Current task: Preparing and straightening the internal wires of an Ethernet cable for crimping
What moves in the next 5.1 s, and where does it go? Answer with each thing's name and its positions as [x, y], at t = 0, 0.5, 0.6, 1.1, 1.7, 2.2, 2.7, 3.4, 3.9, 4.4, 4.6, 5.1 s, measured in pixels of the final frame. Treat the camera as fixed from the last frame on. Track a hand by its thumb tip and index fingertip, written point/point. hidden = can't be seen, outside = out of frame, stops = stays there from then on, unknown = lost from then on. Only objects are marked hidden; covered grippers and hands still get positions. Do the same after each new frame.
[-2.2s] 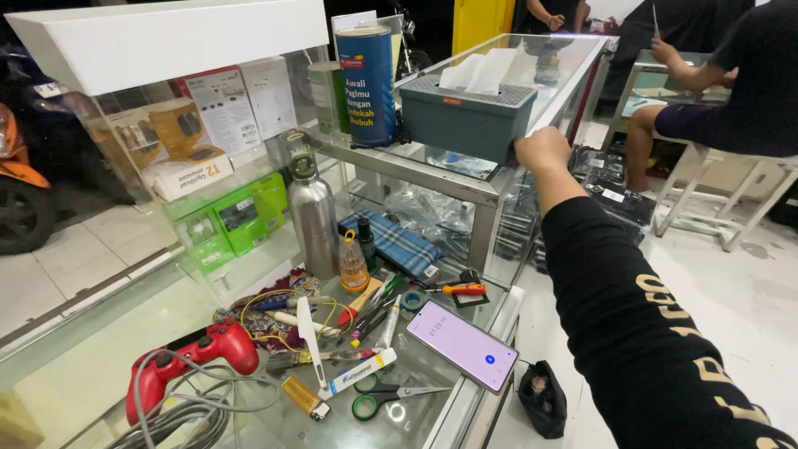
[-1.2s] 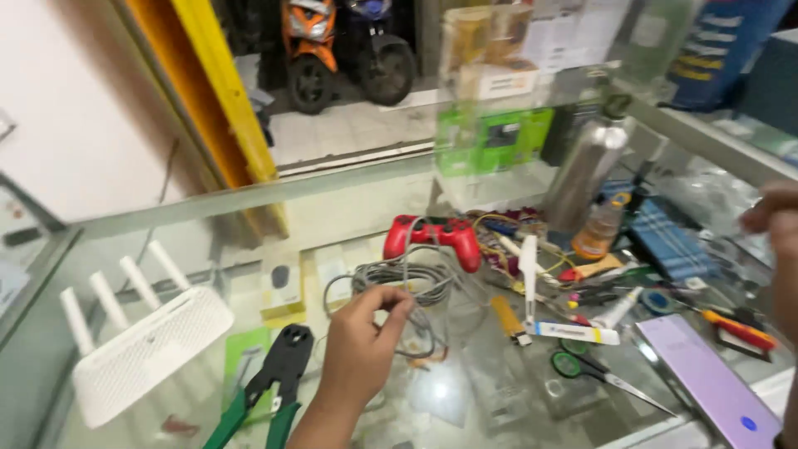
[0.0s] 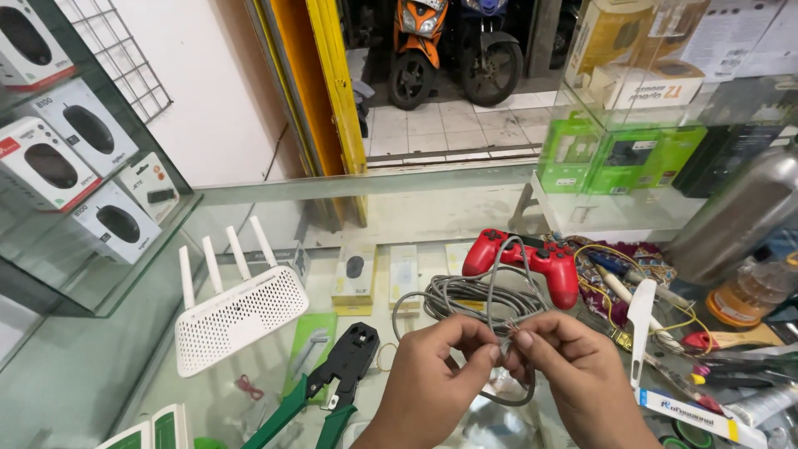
left hand: [492, 350]/[495, 349] [487, 338]/[488, 336] [487, 337]/[486, 337] [484, 343]/[493, 337] [483, 343]/[493, 340] [478, 339]/[493, 339] [484, 336]/[486, 328] [491, 346]/[495, 338] [489, 342]/[489, 343] [487, 346]/[489, 347] [487, 344]/[492, 342] [466, 340]/[455, 304]
right hand: [520, 338]/[512, 342] [510, 350]/[505, 356] [509, 350]/[505, 355] [507, 350]/[503, 362] [507, 352]/[502, 362] [518, 346]/[511, 356] [528, 330]/[518, 339] [527, 331]/[519, 337] [518, 339]/[512, 348] [510, 345]/[507, 349] [511, 344]/[507, 349] [520, 325]/[512, 327]

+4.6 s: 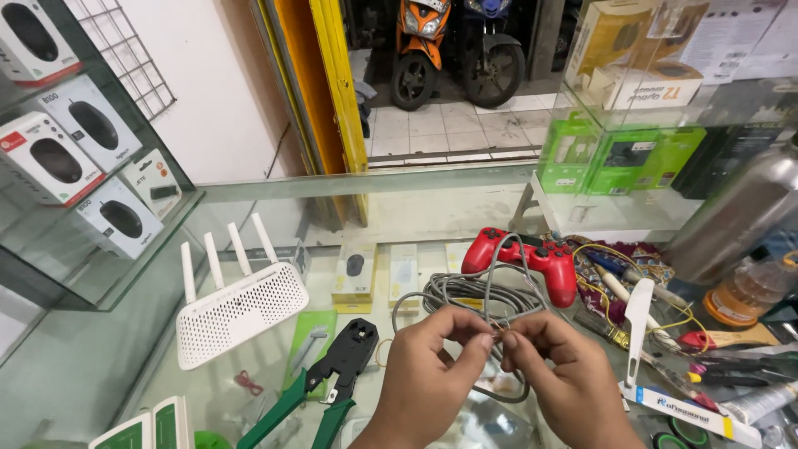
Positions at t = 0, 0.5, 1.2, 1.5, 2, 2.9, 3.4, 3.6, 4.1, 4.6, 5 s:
grey Ethernet cable: [484, 297] [486, 314] [477, 314] [481, 316] [480, 316] [475, 310] [475, 288] [476, 276] [471, 316] [485, 306] [476, 298]
green-handled crimping tool: [332, 375] [332, 375] [347, 372] [338, 335] [345, 333] stops
left hand: [486, 338]/[491, 336] [465, 333]/[455, 298] outside/[275, 433] [362, 409]/[275, 380] [231, 420]/[257, 397] [302, 330]/[316, 329] [96, 386]/[107, 366] outside/[45, 432] [59, 421]/[75, 412] [469, 343]/[473, 321] [466, 337]/[471, 336]
right hand: [509, 339]/[506, 344] [519, 321]/[511, 322] [545, 296]/[537, 301] [541, 297]/[534, 299] [536, 294]/[527, 297] [529, 295]/[520, 298] [519, 273]/[513, 279] [512, 262]/[511, 274] [520, 312]/[514, 317] [507, 327]/[510, 336] [494, 340]/[494, 346]

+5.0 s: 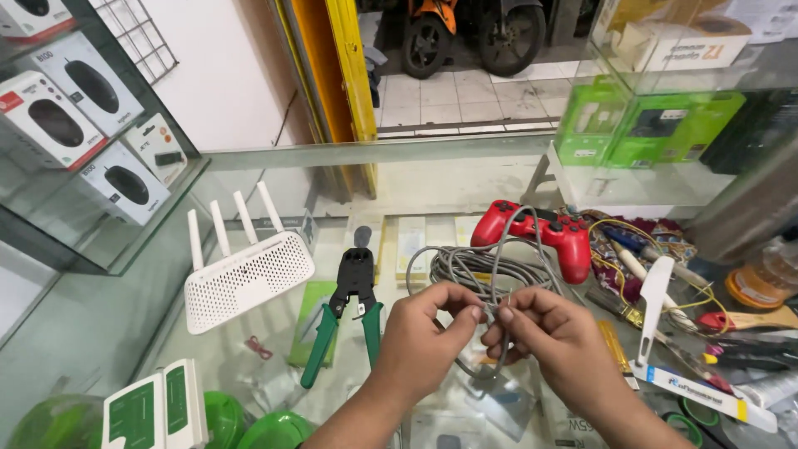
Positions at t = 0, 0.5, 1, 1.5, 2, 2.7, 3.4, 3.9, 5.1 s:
left hand: [475, 310]/[480, 309] [492, 333]/[501, 336] [493, 322]/[492, 320] [485, 322]/[486, 324] [496, 339]/[494, 345] [482, 327]/[488, 317] [484, 328]/[493, 329] [493, 329]/[492, 324] [480, 324]/[488, 315]
right hand: [504, 314]/[503, 320] [517, 309]/[511, 319] [505, 318]/[503, 337] [513, 335]/[513, 309] [511, 324]/[485, 308] [515, 306]/[512, 317] [507, 318]/[504, 331] [512, 312]/[506, 330] [508, 317]/[504, 324]

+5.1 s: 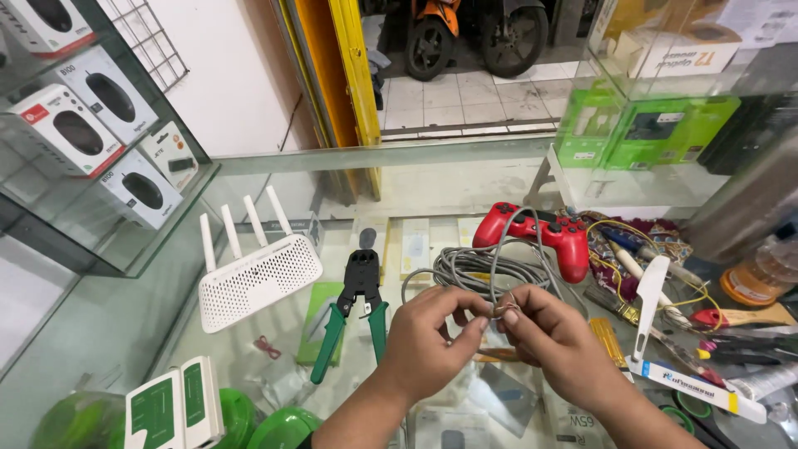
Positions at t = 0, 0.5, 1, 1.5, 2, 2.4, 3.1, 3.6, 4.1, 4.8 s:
left hand: [480, 320]/[488, 312] [484, 321]/[490, 321] [486, 324]/[490, 326] [483, 327]/[484, 325] [489, 327]/[493, 328] [484, 323]/[489, 321] [471, 321]/[477, 324] [485, 313]/[480, 310] [479, 338]/[488, 341] [485, 335]/[497, 340]
right hand: [507, 314]/[504, 321] [504, 319]/[505, 331] [500, 322]/[503, 333] [497, 324]/[498, 333] [507, 317]/[509, 324] [507, 316]/[509, 325] [507, 319]/[490, 323] [511, 313]/[508, 315] [504, 329]/[493, 332] [515, 332]/[497, 331]

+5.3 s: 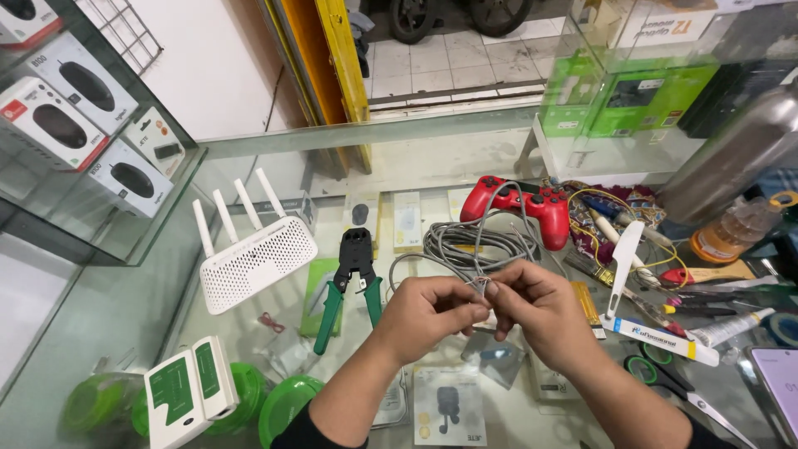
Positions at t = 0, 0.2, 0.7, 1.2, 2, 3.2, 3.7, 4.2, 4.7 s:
left hand: [486, 312]/[484, 310] [454, 284]/[456, 278] [467, 289]/[469, 286] [467, 297]/[480, 290] [464, 311]/[477, 310] [460, 292]/[462, 299] [467, 293]/[469, 296] [452, 282]/[456, 267] [461, 287]/[465, 281]
right hand: [490, 291]/[491, 293] [493, 283]/[486, 285] [477, 294]/[476, 292] [493, 290]/[499, 305] [487, 313]/[492, 326] [486, 302]/[477, 315] [485, 300]/[477, 313] [484, 292]/[469, 297] [487, 285]/[470, 283]

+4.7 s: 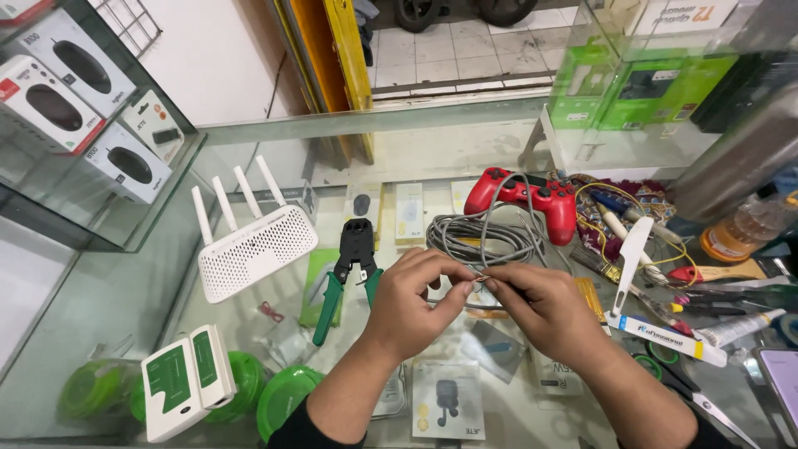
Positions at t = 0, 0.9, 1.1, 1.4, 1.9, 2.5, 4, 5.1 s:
left hand: [468, 282]/[472, 276] [464, 279]/[470, 270] [469, 281]/[473, 270] [467, 277]/[471, 281] [471, 288]/[470, 292] [459, 288]/[466, 296] [481, 287]/[477, 278] [448, 269]/[458, 257]
right hand: [494, 281]/[477, 278] [496, 278]/[483, 275] [495, 281]/[483, 277] [491, 285]/[476, 294] [500, 295]/[491, 311] [488, 293]/[475, 297] [502, 277]/[480, 256] [503, 279]/[486, 272]

